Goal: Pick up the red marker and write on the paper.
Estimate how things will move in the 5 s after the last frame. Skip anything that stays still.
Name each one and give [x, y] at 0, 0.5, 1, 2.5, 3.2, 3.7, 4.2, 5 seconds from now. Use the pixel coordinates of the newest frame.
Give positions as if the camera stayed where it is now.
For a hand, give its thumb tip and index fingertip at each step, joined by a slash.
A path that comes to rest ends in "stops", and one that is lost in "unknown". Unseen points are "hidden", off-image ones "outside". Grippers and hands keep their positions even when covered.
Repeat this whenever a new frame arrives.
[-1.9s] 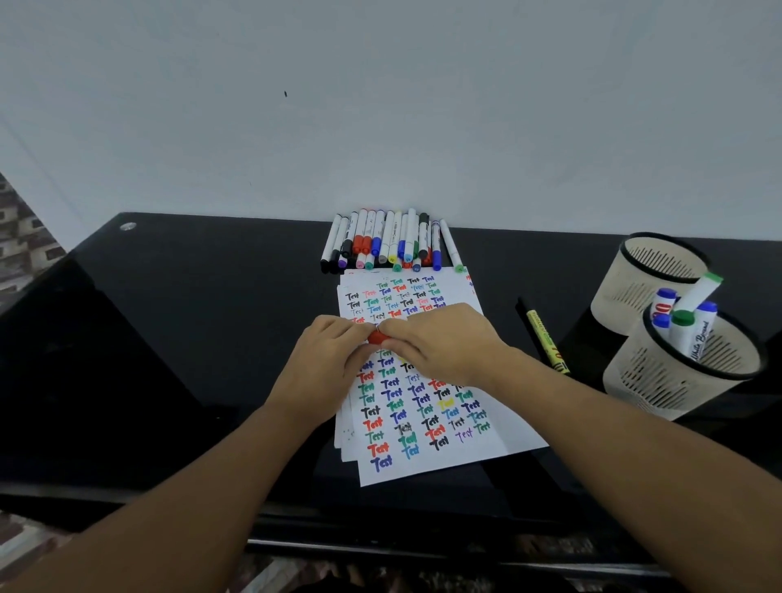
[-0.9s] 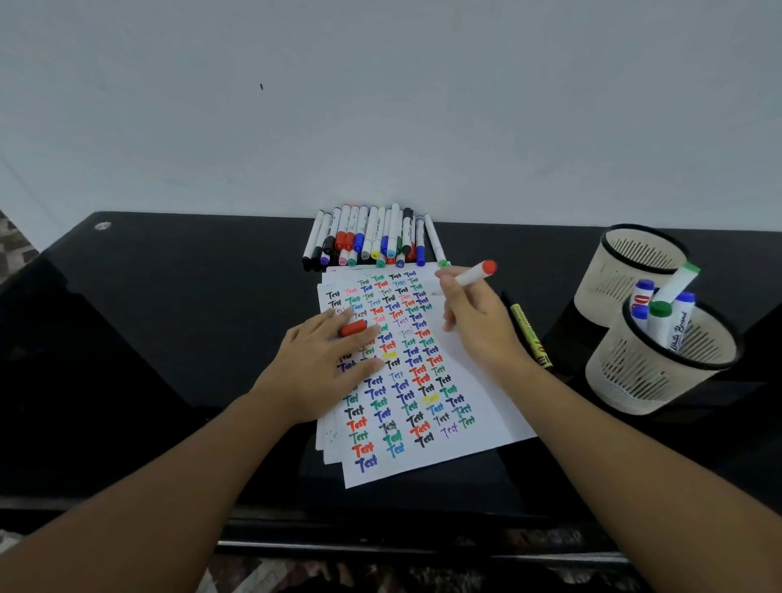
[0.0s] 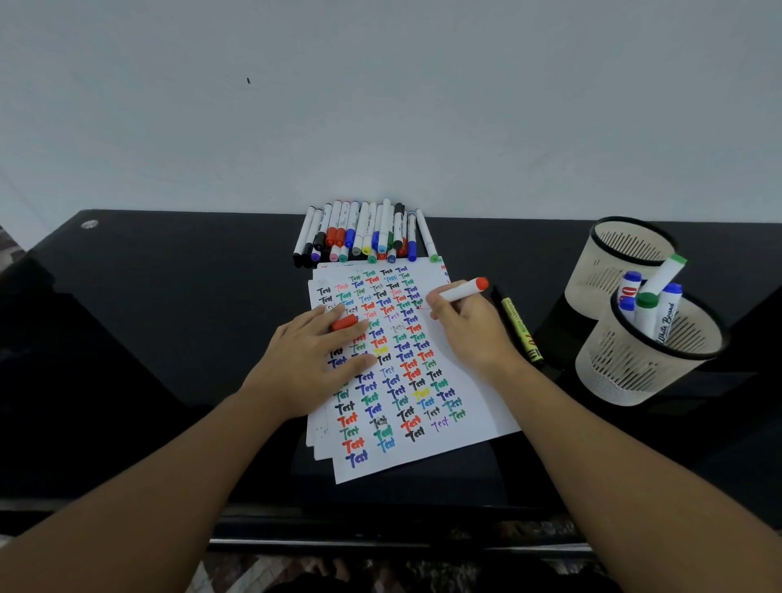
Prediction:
red marker: [461, 291] [459, 292] [466, 290] [464, 292] [430, 305] [410, 284] [390, 317] [374, 314]
red marker cap: [345, 323] [344, 323] [344, 322] [345, 322] [345, 326] [338, 330] [337, 325] [355, 304]
left hand: [369, 356]/[367, 319] [369, 356]/[366, 319] [369, 356]/[366, 319] [370, 355]/[366, 319] [345, 334]/[345, 306] [340, 335]/[337, 318] [337, 331]/[335, 308] [358, 344]/[329, 285]
right hand: [432, 291]/[429, 304] [432, 293]/[429, 305] [436, 291]/[432, 299] [437, 289]/[439, 308] [428, 316]/[420, 271] [402, 293]/[409, 251] [394, 319]/[380, 304] [378, 317]/[349, 271]

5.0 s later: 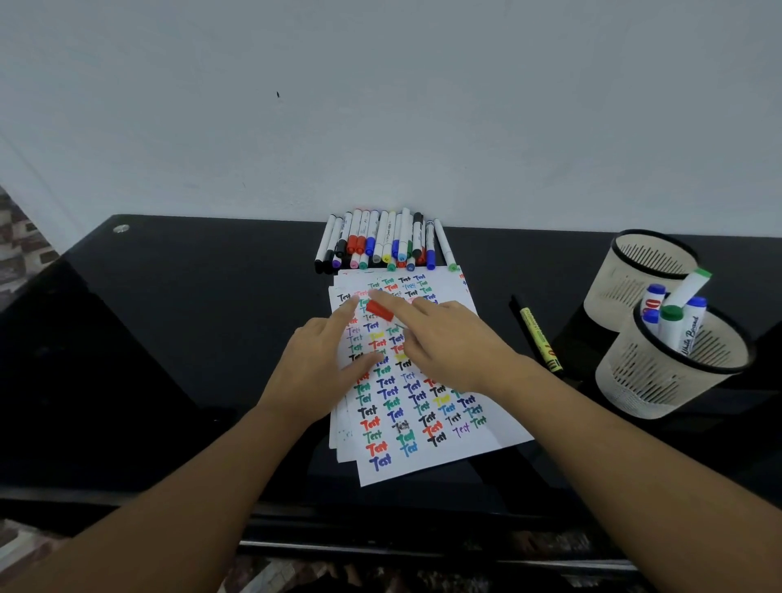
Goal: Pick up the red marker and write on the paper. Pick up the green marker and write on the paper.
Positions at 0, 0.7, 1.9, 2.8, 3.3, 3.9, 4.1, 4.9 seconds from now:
red marker: [395, 320] [441, 315] [726, 275] [685, 303] [666, 316] stops
red marker cap: [379, 311] [429, 300] [682, 320] hidden hidden hidden hidden hidden
green marker: [445, 245] [445, 245] [445, 245] [445, 245] [445, 245] [445, 243] [448, 242] [395, 330]
left hand: [379, 350]/[352, 291] [389, 357]/[367, 311] [399, 395]/[382, 335] [405, 398]/[381, 332] [387, 371]/[372, 319] stops
right hand: [401, 324]/[374, 278] [439, 320]/[416, 281] [709, 276]/[729, 285] [585, 275]/[600, 260] [455, 293]/[447, 277] [445, 275]/[447, 263] [448, 270]/[452, 260] [393, 341]/[381, 327]

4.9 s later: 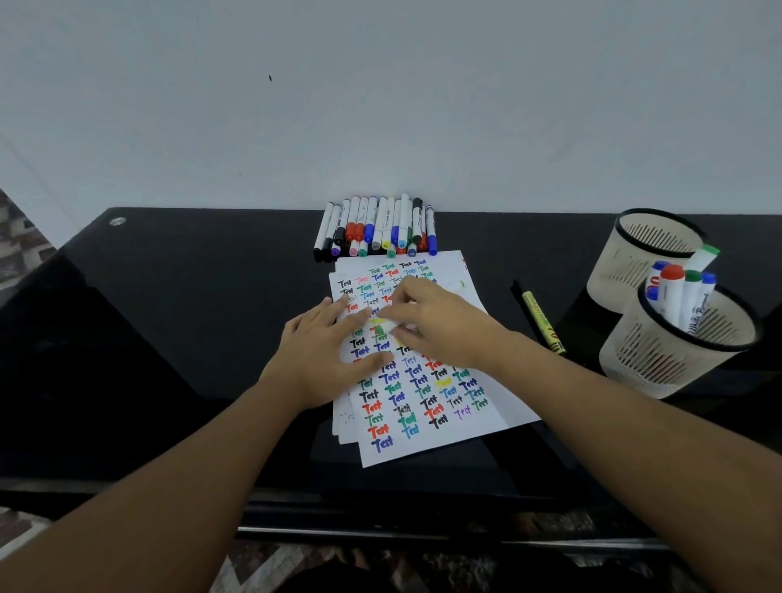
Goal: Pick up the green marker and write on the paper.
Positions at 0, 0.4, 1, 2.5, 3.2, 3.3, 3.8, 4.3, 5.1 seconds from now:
green marker: [396, 317] [387, 319] [373, 325] [499, 294] stops
left hand: [387, 353]/[370, 306] [380, 341]/[366, 300] [365, 333]/[363, 319] [385, 353]/[389, 320] stops
right hand: [395, 327]/[382, 314] [390, 317]/[377, 304] [377, 323]/[368, 314] [458, 297]/[462, 291] [462, 294]/[461, 300] stops

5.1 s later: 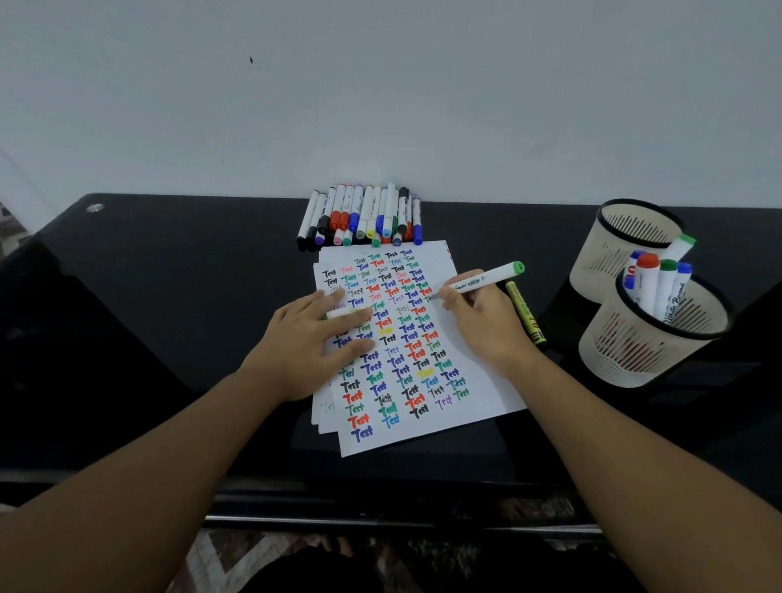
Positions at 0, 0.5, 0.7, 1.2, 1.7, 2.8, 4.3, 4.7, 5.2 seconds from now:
green marker: [481, 280] [482, 280] [484, 280] [485, 279] [488, 285] [404, 306] [408, 285] [447, 247] [542, 237]
left hand: [366, 341]/[369, 308] [365, 341]/[370, 309] [365, 341]/[370, 309] [366, 341]/[369, 308] [359, 332]/[355, 279] [335, 317]/[339, 300] [363, 335]/[345, 295] [381, 366]/[367, 306] [383, 368]/[368, 311]
right hand: [446, 286]/[444, 294] [447, 284]/[446, 289] [448, 283]/[448, 290] [450, 283]/[450, 288] [454, 276]/[452, 266] [405, 304]/[393, 294] [418, 283]/[386, 266] [439, 273]/[436, 281] [528, 258]/[539, 298]

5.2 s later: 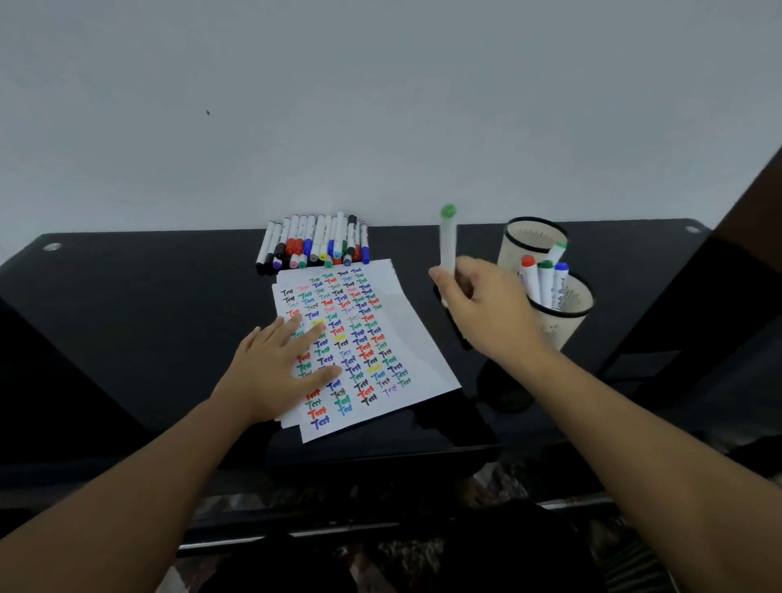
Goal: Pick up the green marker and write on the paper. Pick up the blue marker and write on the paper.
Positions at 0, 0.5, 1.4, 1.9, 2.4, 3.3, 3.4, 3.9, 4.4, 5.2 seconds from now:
green marker: [448, 248] [583, 231] [518, 266] stops
blue marker: [364, 243] [364, 243] [364, 243] [364, 243] [364, 238] [359, 296] [352, 305] [328, 320] [323, 322] [408, 283]
blue marker cap: [365, 254] [365, 254] [365, 254] [365, 254] [366, 249] [319, 305] [322, 307] [308, 323] [304, 325] [299, 323]
left hand: [335, 367]/[322, 322] [334, 368]/[320, 323] [333, 359]/[314, 319] [318, 343]/[304, 308] [316, 341]/[304, 307] [314, 339]/[299, 302] [313, 338]/[296, 299] [296, 332]/[298, 317] [298, 334]/[296, 322] [323, 354]/[332, 321]
right hand: [438, 265]/[451, 296] [554, 245]/[564, 248] [441, 255]/[447, 257] [378, 278]/[369, 267] [363, 264]/[363, 259] [321, 309]/[304, 285] [325, 315]/[319, 296] [320, 322]/[326, 321] [317, 320]/[303, 304] [382, 283]/[375, 286]

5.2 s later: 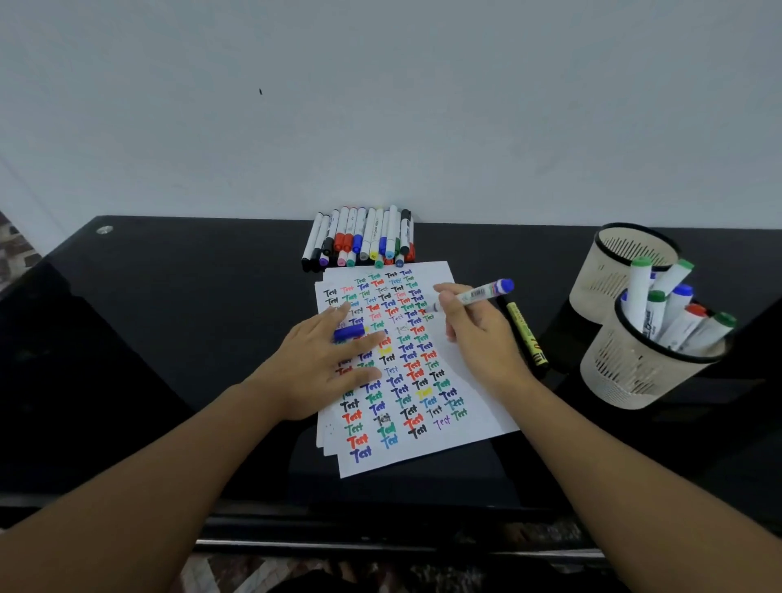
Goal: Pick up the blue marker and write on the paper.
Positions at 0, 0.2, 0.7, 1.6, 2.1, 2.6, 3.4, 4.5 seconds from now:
blue marker: [474, 295] [476, 304] [476, 308] [475, 308] [481, 307] [481, 307] [480, 307] [437, 320]
left hand: [373, 372]/[384, 332] [374, 371]/[379, 329] [374, 370]/[377, 327] [375, 371]/[377, 328] [375, 371]/[377, 328] [375, 370]/[376, 328] [375, 369]/[376, 327] [345, 341]/[345, 320]
right hand: [446, 294]/[435, 295] [447, 302]/[440, 304] [447, 310]/[446, 317] [447, 311]/[444, 319] [451, 310]/[449, 316] [451, 310]/[450, 317] [453, 309]/[451, 317] [455, 331]/[432, 290]

